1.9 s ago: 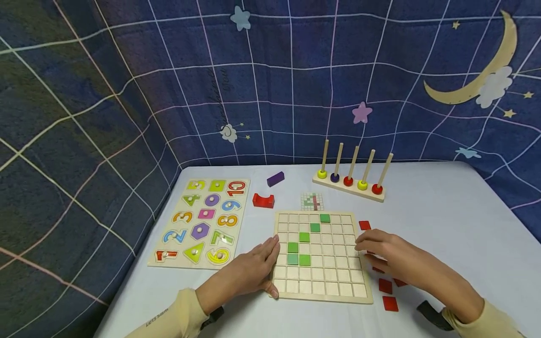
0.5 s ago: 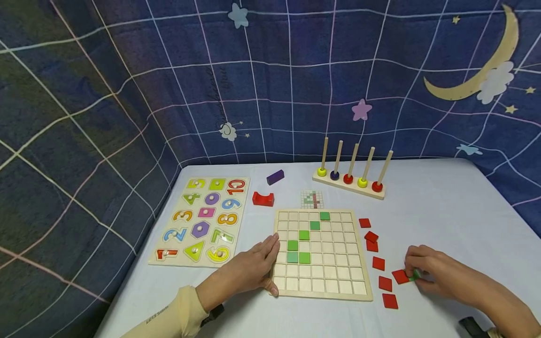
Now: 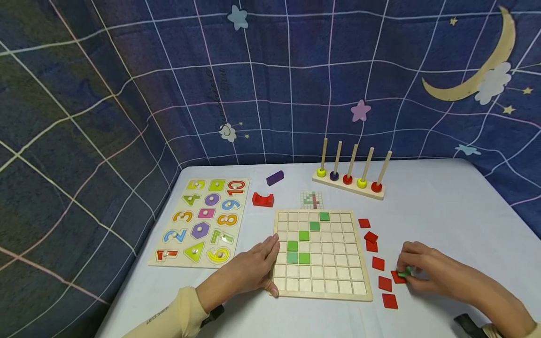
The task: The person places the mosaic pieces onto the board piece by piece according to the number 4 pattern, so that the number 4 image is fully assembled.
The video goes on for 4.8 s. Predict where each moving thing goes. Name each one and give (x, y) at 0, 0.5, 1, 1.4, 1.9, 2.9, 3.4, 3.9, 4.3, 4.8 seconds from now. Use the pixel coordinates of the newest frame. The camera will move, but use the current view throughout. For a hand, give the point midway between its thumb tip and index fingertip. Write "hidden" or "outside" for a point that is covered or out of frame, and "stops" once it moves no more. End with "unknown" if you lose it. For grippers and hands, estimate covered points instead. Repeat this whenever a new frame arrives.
green square mosaic tile: (406, 273) (375, 271) (349, 268) (326, 262) (318, 259) stops
red square mosaic tile: (364, 223) (364, 223) (364, 223) (364, 223) (364, 223) (364, 223) (364, 223) (363, 222) (362, 221) (345, 223)
right hand: (394, 279) (368, 275) (343, 270) (321, 263) (312, 262) (323, 251) (345, 235) (358, 225) (356, 225) (339, 226)

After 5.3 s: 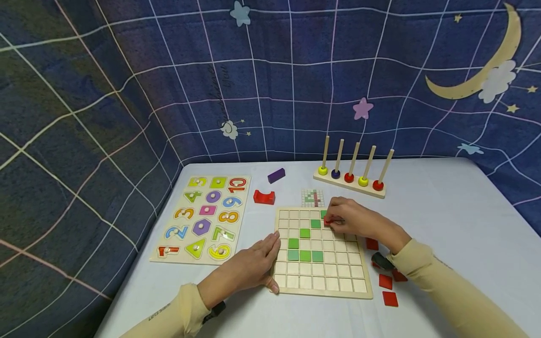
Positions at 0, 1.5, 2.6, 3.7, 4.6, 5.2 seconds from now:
red square mosaic tile: hidden hidden (370, 235) (329, 233) stops
right hand: (323, 224) (341, 231) (363, 238) (323, 237) (323, 238) (342, 239)

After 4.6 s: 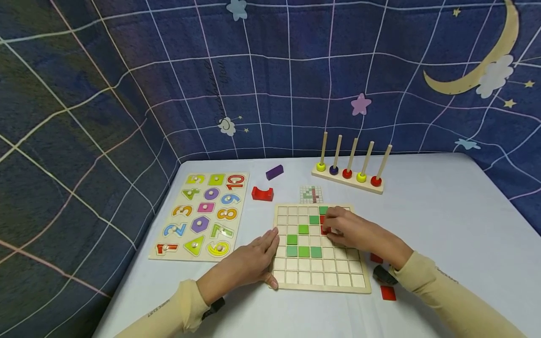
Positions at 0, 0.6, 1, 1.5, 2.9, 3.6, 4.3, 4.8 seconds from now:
red square mosaic tile: hidden hidden (371, 239) (370, 238) (326, 240) stops
right hand: (321, 235) (340, 235) (361, 242) (364, 242) (322, 244) (323, 245) (337, 244) (362, 256)

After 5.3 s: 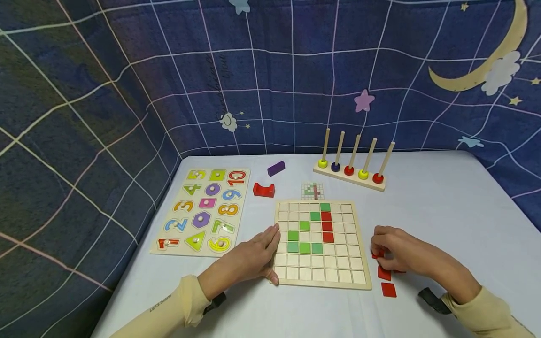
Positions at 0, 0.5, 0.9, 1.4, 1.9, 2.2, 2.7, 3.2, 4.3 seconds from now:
red square mosaic tile: (377, 253) (365, 249) (342, 247) (329, 249) stops
red square mosaic tile: (384, 273) (384, 273) (384, 273) (384, 273) (384, 273) (384, 273) (384, 273) hidden (373, 265)
right hand: (370, 259) (359, 253) (336, 250) (326, 253) (327, 252) (328, 253) (341, 253) (360, 268) (365, 271)

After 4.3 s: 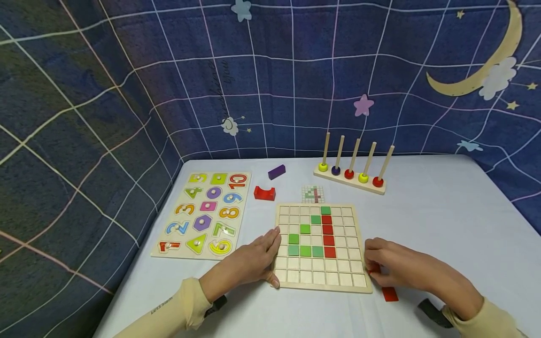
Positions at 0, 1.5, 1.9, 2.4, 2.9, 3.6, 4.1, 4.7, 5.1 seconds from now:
red square mosaic tile: (374, 268) (330, 266) stops
red square mosaic tile: (400, 269) (400, 269) (400, 269) hidden hidden (399, 269) (394, 272) (365, 271) (338, 275)
right hand: (365, 274) (324, 266) (326, 269) (345, 268) (371, 265) (392, 277) (386, 277) (358, 276) (333, 279)

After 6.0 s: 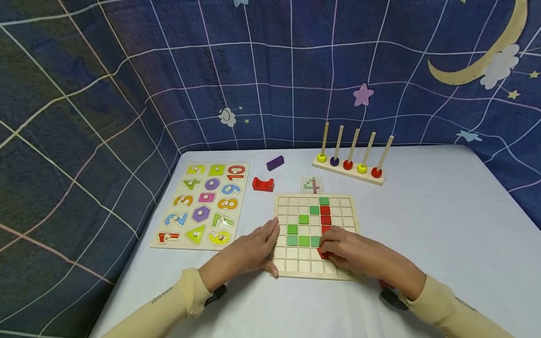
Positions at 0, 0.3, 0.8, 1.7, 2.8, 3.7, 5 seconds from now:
red square mosaic tile: (324, 253) (324, 254) (332, 264) stops
red square mosaic tile: hidden hidden hidden hidden (386, 282) (366, 258) (340, 243)
right hand: (320, 255) (322, 255) (329, 265) (326, 272) (379, 287) (359, 263) (333, 241)

